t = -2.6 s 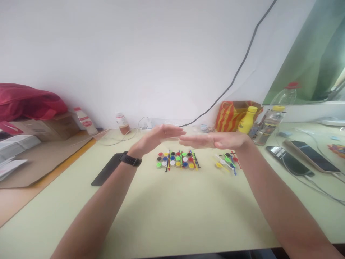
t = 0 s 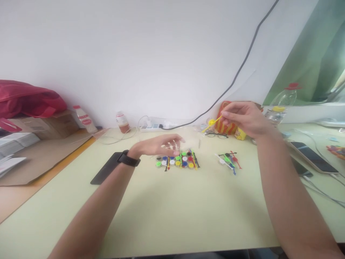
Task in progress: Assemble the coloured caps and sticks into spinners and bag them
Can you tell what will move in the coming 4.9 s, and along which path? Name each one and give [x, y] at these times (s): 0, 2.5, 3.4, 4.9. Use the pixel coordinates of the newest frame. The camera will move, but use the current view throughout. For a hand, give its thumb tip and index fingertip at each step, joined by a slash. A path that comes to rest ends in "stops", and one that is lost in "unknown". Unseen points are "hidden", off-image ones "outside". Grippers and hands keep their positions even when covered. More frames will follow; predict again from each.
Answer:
clear plastic zip bag: [182, 145] [172, 145] [187, 156] [194, 160]
yellow spinner: [211, 123] hidden [177, 158] [192, 165]
white spinner: [222, 161] [218, 159] [208, 147] [201, 160]
left hand: [179, 155]/[185, 145] [175, 144]/[185, 139] [180, 169]/[190, 149] [196, 173]/[205, 157]
right hand: [222, 117]/[222, 117] [222, 161]/[219, 161] [219, 149]/[221, 154] [203, 156]/[207, 152]

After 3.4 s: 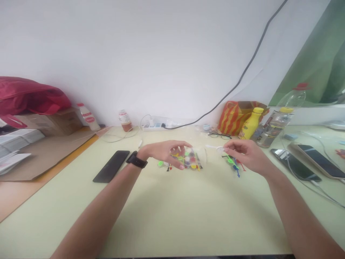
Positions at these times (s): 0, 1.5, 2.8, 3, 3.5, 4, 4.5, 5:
clear plastic zip bag: [190, 156] [198, 161] [191, 167] stops
yellow spinner: [181, 158] [195, 166] hidden hidden hidden hidden [187, 179] [186, 178]
white spinner: [211, 147] [205, 161] [196, 179] [194, 175] stops
black spinner: hidden hidden [231, 149] [231, 142] [229, 139] [223, 143] [225, 147] [206, 146]
left hand: [183, 170]/[193, 149] [200, 175]/[209, 158] [196, 178]/[192, 177] [195, 174]/[190, 175] [194, 174]/[193, 169] [195, 174]/[194, 170] [198, 184]/[196, 174] [198, 180]/[199, 174]
right hand: [224, 150]/[225, 155] [207, 157]/[211, 153] [234, 150]/[233, 152] [233, 146]/[233, 146] [232, 141]/[227, 138] [226, 144]/[221, 141] [228, 139]/[228, 137] [211, 139]/[214, 137]

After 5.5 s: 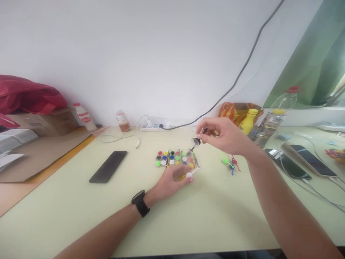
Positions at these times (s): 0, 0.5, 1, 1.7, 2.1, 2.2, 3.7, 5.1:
black spinner: [197, 142] [191, 154] [190, 152] [190, 155] [189, 153] [186, 155] [183, 166] [183, 169]
green spinner: [225, 161] [225, 161] [225, 161] [225, 161] [225, 161] [225, 161] [225, 161] [191, 145]
left hand: [195, 179]/[196, 173] [194, 181]/[195, 172] [193, 182]/[192, 171] [194, 178]/[194, 170] [193, 178]/[193, 171] [193, 178]/[193, 171] [193, 180]/[190, 166] [195, 182]/[192, 169]
right hand: [200, 138]/[199, 138] [194, 149]/[191, 152] [194, 148]/[193, 151] [194, 151]/[192, 154] [195, 150]/[193, 150] [194, 152]/[192, 152] [221, 159]/[219, 156] [193, 143]/[192, 139]

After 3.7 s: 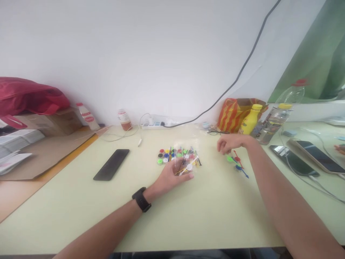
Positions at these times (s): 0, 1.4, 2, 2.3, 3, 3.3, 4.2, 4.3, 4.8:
clear plastic zip bag: [187, 161] [189, 162] [190, 163] [190, 164] [191, 164] [190, 162] [189, 164] [189, 163] [194, 170]
yellow spinner: [183, 170] [185, 173] [187, 175] [187, 176] stops
white spinner: [190, 168] [191, 171] [193, 172] [193, 174] [194, 175] [192, 173] [192, 172] [191, 173] [192, 178]
black spinner: [184, 163] [184, 166] [185, 168] [186, 170] [188, 170] [186, 168] [186, 168] [185, 169] [189, 172]
green spinner: [230, 158] [190, 142] [195, 135] [199, 133] [199, 142] [199, 148] [194, 164] [193, 165] [198, 171]
left hand: [194, 177]/[191, 163] [196, 179]/[193, 167] [197, 181]/[195, 170] [197, 183]/[196, 171] [198, 185]/[196, 172] [197, 182]/[194, 168] [195, 177]/[193, 169] [195, 178]/[193, 171] [196, 186]/[196, 169]
right hand: [222, 156]/[221, 153] [194, 139]/[192, 136] [204, 129]/[199, 128] [206, 128]/[201, 128] [206, 135]/[198, 135] [207, 138]/[199, 135] [197, 143]/[196, 141] [198, 151]/[196, 147] [203, 162]/[205, 164]

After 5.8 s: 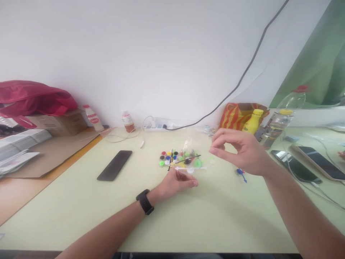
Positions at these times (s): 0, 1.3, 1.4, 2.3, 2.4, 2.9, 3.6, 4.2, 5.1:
clear plastic zip bag: [192, 158] [195, 181] [192, 179] [191, 164] [190, 165] [195, 167] [194, 168] [195, 171] [195, 171]
white spinner: [190, 170] [201, 195] [197, 189] [195, 170] [193, 172] [202, 172] [198, 179] [200, 182] [201, 180]
black spinner: [188, 161] [190, 186] [188, 185] [187, 165] [187, 165] [188, 166] [187, 172] stops
green spinner: [197, 164] [195, 190] [193, 185] [188, 169] [186, 171] [195, 171] [193, 176] stops
blue spinner: [240, 171] [240, 171] [240, 171] [240, 171] [240, 171] [240, 171] [236, 162] [205, 150] [200, 173]
red spinner: hidden hidden hidden hidden hidden hidden [231, 151] [213, 140] [210, 151]
left hand: [199, 187]/[197, 187] [194, 181]/[197, 171] [193, 177]/[196, 170] [188, 151]/[185, 154] [188, 154]/[186, 154] [201, 185]/[201, 166] [202, 186]/[197, 176] stops
right hand: [211, 151]/[214, 154] [202, 173]/[203, 179] [202, 170]/[203, 175] [201, 151]/[203, 156] [200, 153]/[202, 158] [204, 147]/[205, 149] [227, 157]/[231, 156] [211, 143]/[216, 141] [206, 153]/[210, 158]

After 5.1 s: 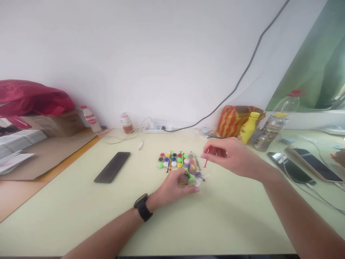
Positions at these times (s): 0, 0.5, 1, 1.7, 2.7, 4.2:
clear plastic zip bag: [194, 173] [192, 173] [191, 169] [191, 171] [192, 176] [194, 190]
black spinner: [187, 175] hidden hidden hidden hidden [188, 193]
green spinner: [192, 180] [190, 180] [190, 177] hidden hidden [195, 196]
blue spinner: [198, 175] [195, 178] [195, 176] [195, 177] [190, 181] [199, 190]
red spinner: [208, 153] [196, 165] [193, 164] [192, 173] [195, 175] [194, 182]
left hand: [200, 190]/[196, 180] [200, 188]/[197, 177] [197, 183]/[196, 176] [198, 183]/[196, 175] [189, 169]/[190, 169] [187, 171]/[185, 173]
right hand: [204, 155]/[208, 160] [201, 156]/[200, 160] [198, 153]/[194, 155] [198, 166]/[195, 163] [205, 163]/[204, 148] [194, 167]/[193, 168]

